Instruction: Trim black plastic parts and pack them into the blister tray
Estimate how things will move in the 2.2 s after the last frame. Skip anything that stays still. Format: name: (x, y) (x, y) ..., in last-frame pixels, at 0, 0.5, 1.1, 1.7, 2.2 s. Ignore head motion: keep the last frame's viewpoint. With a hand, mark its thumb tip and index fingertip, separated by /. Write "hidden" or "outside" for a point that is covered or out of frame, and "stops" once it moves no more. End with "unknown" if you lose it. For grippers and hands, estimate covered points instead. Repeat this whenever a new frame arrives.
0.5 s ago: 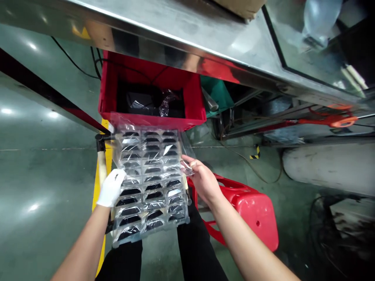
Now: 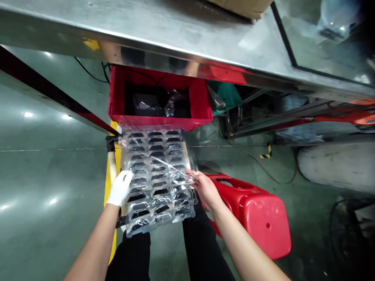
clear plastic bag: (159, 176) (159, 172) (165, 176) (175, 206) (170, 195)
right hand: (194, 175)/(188, 172) (199, 172)/(199, 176) (210, 162)/(211, 168) (246, 213)/(247, 225) (233, 236)/(234, 249)

